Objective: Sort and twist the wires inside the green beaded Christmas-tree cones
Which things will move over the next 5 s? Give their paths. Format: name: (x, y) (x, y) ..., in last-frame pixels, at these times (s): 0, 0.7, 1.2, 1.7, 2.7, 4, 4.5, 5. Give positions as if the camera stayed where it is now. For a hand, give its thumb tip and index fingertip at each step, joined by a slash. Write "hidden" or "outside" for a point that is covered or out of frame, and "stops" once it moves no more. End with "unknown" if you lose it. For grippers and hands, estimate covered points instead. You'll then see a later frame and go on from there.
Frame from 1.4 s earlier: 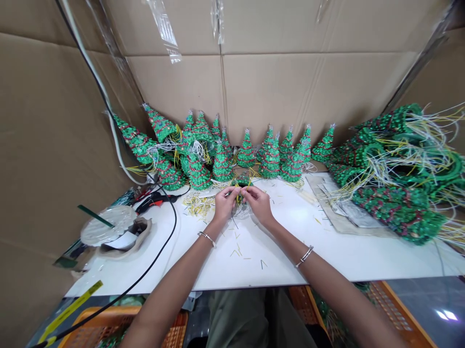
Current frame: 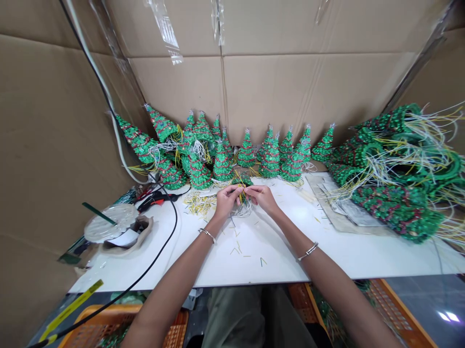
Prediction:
right hand: (245, 189)/(245, 196) (245, 188)/(244, 193) (249, 184)/(247, 188) (247, 185)/(245, 188) (243, 190)/(243, 191) (246, 186)/(247, 184) (245, 189)/(242, 188) (244, 191)/(241, 190)

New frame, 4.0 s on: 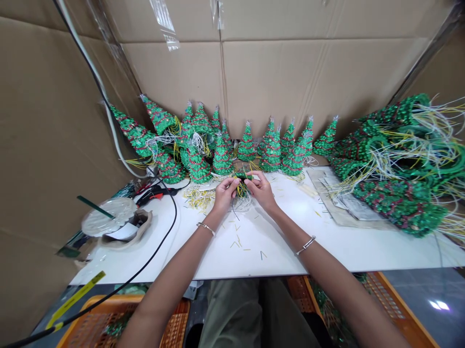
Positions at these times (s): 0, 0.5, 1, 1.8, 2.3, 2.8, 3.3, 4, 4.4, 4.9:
right hand: (245, 180)/(247, 178) (244, 183)/(241, 182) (244, 185)/(240, 184) (250, 179)/(250, 176) (247, 185)/(243, 186) (247, 187)/(239, 185) (248, 189)/(238, 184) (254, 176)/(252, 170) (254, 175)/(248, 170) (245, 184)/(243, 184)

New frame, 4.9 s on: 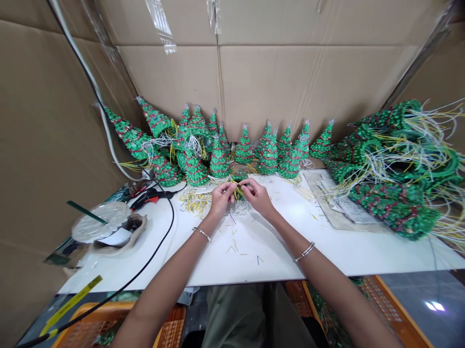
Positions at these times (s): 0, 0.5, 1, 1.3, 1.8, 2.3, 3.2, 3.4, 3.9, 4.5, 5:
left hand: (237, 184)/(237, 187) (237, 184)/(237, 185) (238, 185)/(237, 186) (239, 187)/(237, 188) (240, 190)/(238, 192) (240, 188)/(238, 188) (237, 186)/(234, 190) (237, 184)/(236, 184) (231, 187)/(236, 190) (232, 189)/(231, 195) unknown
right hand: (242, 188)/(240, 187) (241, 190)/(237, 189) (240, 189)/(239, 190) (239, 189)/(240, 198) (238, 190)/(237, 197) stops

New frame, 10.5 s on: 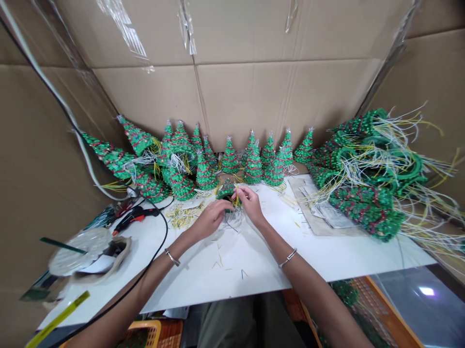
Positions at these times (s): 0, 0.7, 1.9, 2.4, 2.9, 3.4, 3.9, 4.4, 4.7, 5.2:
left hand: (225, 210)/(232, 210) (224, 217)/(228, 219) (224, 202)/(223, 204) (227, 182)/(230, 176) (230, 190)/(223, 183) (230, 201)/(228, 201) stops
right hand: (238, 190)/(234, 192) (240, 189)/(237, 192) (246, 193)/(240, 185) (233, 203)/(233, 196) (231, 197)/(228, 200) (230, 202)/(227, 205) stops

